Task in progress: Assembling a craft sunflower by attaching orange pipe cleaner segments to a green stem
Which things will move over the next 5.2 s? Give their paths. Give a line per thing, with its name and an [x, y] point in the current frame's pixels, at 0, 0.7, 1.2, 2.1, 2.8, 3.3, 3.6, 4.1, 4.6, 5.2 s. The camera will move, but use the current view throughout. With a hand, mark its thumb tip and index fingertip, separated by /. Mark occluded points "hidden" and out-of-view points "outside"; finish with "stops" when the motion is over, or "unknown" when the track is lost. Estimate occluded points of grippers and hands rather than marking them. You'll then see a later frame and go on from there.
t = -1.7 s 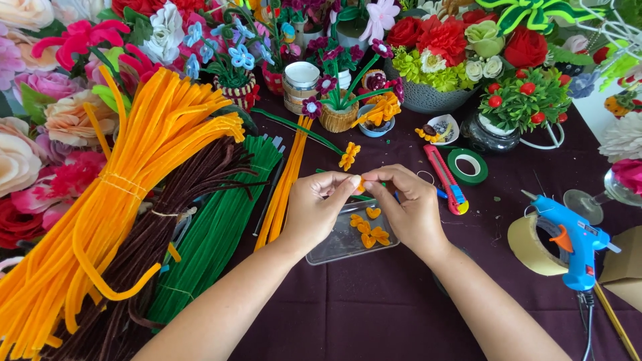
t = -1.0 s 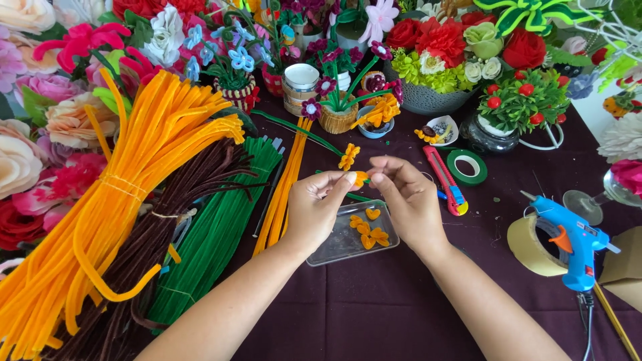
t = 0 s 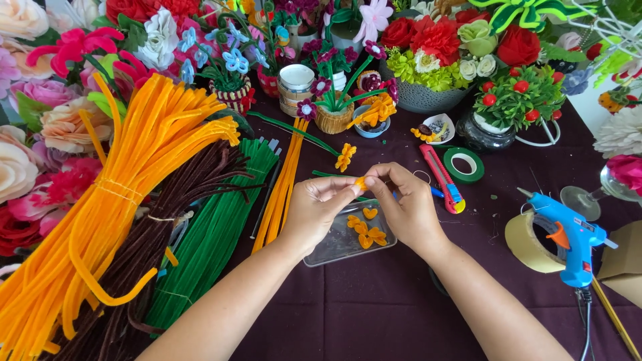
left hand: [362, 191]/[367, 180] [359, 194]/[368, 186] [360, 192]/[368, 182] [356, 179]/[360, 178] [359, 188]/[367, 188] [357, 186]/[365, 187] [359, 184]/[360, 171] [358, 186]/[361, 171] [359, 192]/[358, 165] [355, 183]/[358, 165]

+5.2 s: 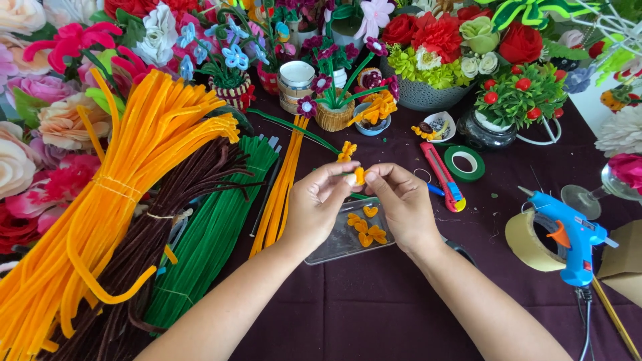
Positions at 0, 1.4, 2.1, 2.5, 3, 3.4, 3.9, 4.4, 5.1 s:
left hand: [355, 181]/[359, 162] [358, 180]/[360, 175] [352, 173]/[354, 160] [354, 178]/[356, 165] [352, 179]/[353, 168] [350, 181]/[350, 168] [353, 180]/[354, 172] [358, 177]/[362, 173] [354, 183]/[358, 179]
right hand: [365, 173]/[360, 176] [354, 187]/[351, 189] [364, 183]/[362, 184] [360, 181]/[355, 182] [357, 182]/[356, 182] [356, 182]/[350, 183] [352, 187]/[350, 189] [355, 185]/[357, 183] [363, 182]/[359, 182]

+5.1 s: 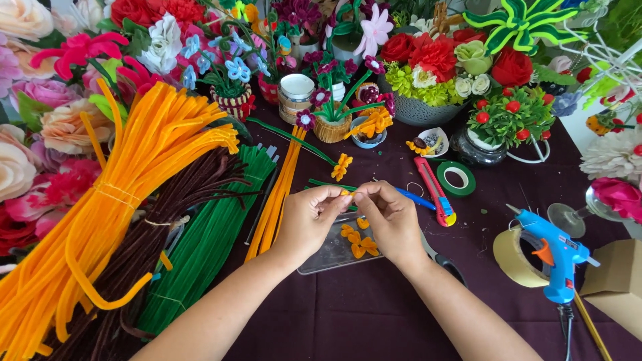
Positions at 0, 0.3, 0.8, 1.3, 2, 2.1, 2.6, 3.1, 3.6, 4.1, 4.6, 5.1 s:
small orange pipe cleaner petal: [347, 194] [348, 195] [363, 225] [359, 223] [359, 223] [360, 223] [369, 224] stops
left hand: [349, 197]/[353, 193] [349, 197]/[350, 195] [340, 196]/[342, 178] [337, 217]/[343, 216] [324, 232]/[330, 229] [329, 238]/[337, 230] [338, 250]/[339, 237] [333, 252]/[339, 234] [332, 251]/[338, 233] [333, 251]/[338, 233] [331, 243]/[335, 227] [276, 193]/[289, 180]
right hand: [358, 196]/[354, 196] [356, 195]/[351, 197] [373, 215]/[362, 213] [373, 231]/[362, 222] [385, 226]/[367, 230] [385, 220]/[366, 218] [385, 221]/[371, 219] [391, 219]/[373, 218] [384, 219]/[364, 226] [376, 232]/[358, 249] [393, 234]/[379, 245] [288, 247]/[283, 252]

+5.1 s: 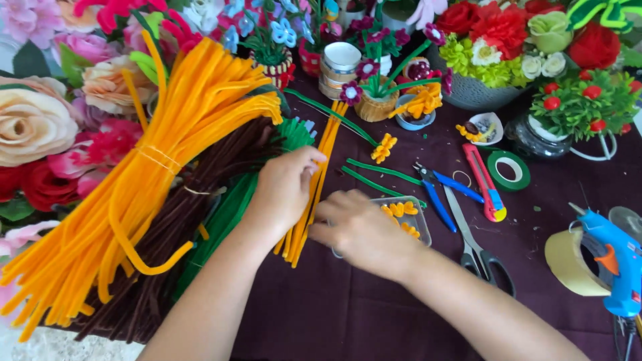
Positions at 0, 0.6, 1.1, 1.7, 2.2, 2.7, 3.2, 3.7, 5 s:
long orange pipe cleaner: [312, 213] [302, 231] [446, 193] [374, 246] [387, 218] [387, 219] [359, 181] [348, 180] [337, 170]
left hand: [308, 173]/[323, 161] [312, 198]/[299, 210] [337, 161]/[354, 167] [374, 160]/[398, 154] [385, 179]/[413, 179] [390, 186]/[411, 193] [345, 161]/[363, 172] [330, 154]/[346, 165] [320, 153]/[338, 162]
right hand: [320, 229]/[315, 235] [287, 270]/[285, 273] [488, 245]/[479, 244] [403, 212]/[395, 217] [393, 198]/[382, 202] [389, 197]/[376, 196] [375, 207]/[365, 216] [389, 203]/[354, 214] [359, 220]/[359, 211]

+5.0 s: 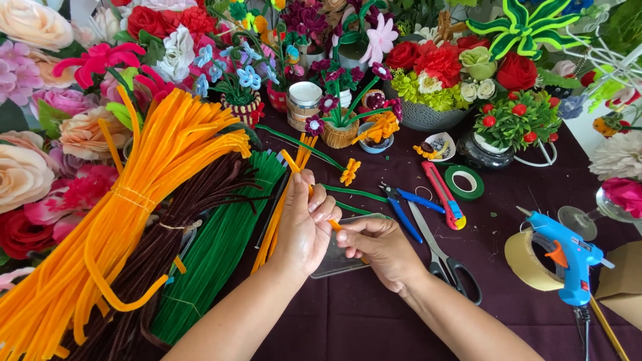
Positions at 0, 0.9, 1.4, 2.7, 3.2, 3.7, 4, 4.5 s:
long orange pipe cleaner: [311, 191] [318, 177] [375, 235] [349, 213] [312, 198] [314, 193] stops
left hand: [293, 177]/[310, 184] [336, 185]/[344, 176] [383, 250]/[389, 252] [338, 187]/[343, 177] [286, 162]/[292, 157] stops
right hand: [336, 236]/[336, 229] [397, 217]/[411, 187] [377, 205]/[376, 200] [343, 227]/[352, 211] [345, 244]/[339, 247] [350, 222]/[353, 236] [349, 221]/[355, 233] [347, 227]/[341, 222]

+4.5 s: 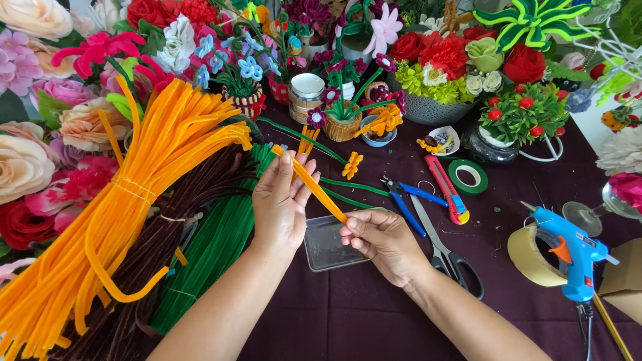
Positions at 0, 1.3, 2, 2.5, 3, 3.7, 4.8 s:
long orange pipe cleaner: [312, 187] [310, 166] [307, 165] [306, 166] [310, 169] [315, 170] [348, 185]
blue-handled wire cutters: [403, 197] [405, 189] [367, 209] [368, 208] [366, 214] [365, 218] [395, 192]
left hand: [286, 158]/[292, 150] [340, 178]/[336, 169] [334, 171]/[332, 164] [332, 169]/[332, 163] [338, 175]/[336, 172] [341, 177]/[340, 176] [362, 224]/[359, 211]
right hand: [349, 221]/[343, 217] [405, 211]/[419, 182] [367, 232]/[363, 193] [369, 230]/[364, 190] [366, 233]/[363, 193] [366, 236]/[362, 199] [384, 192]/[380, 181]

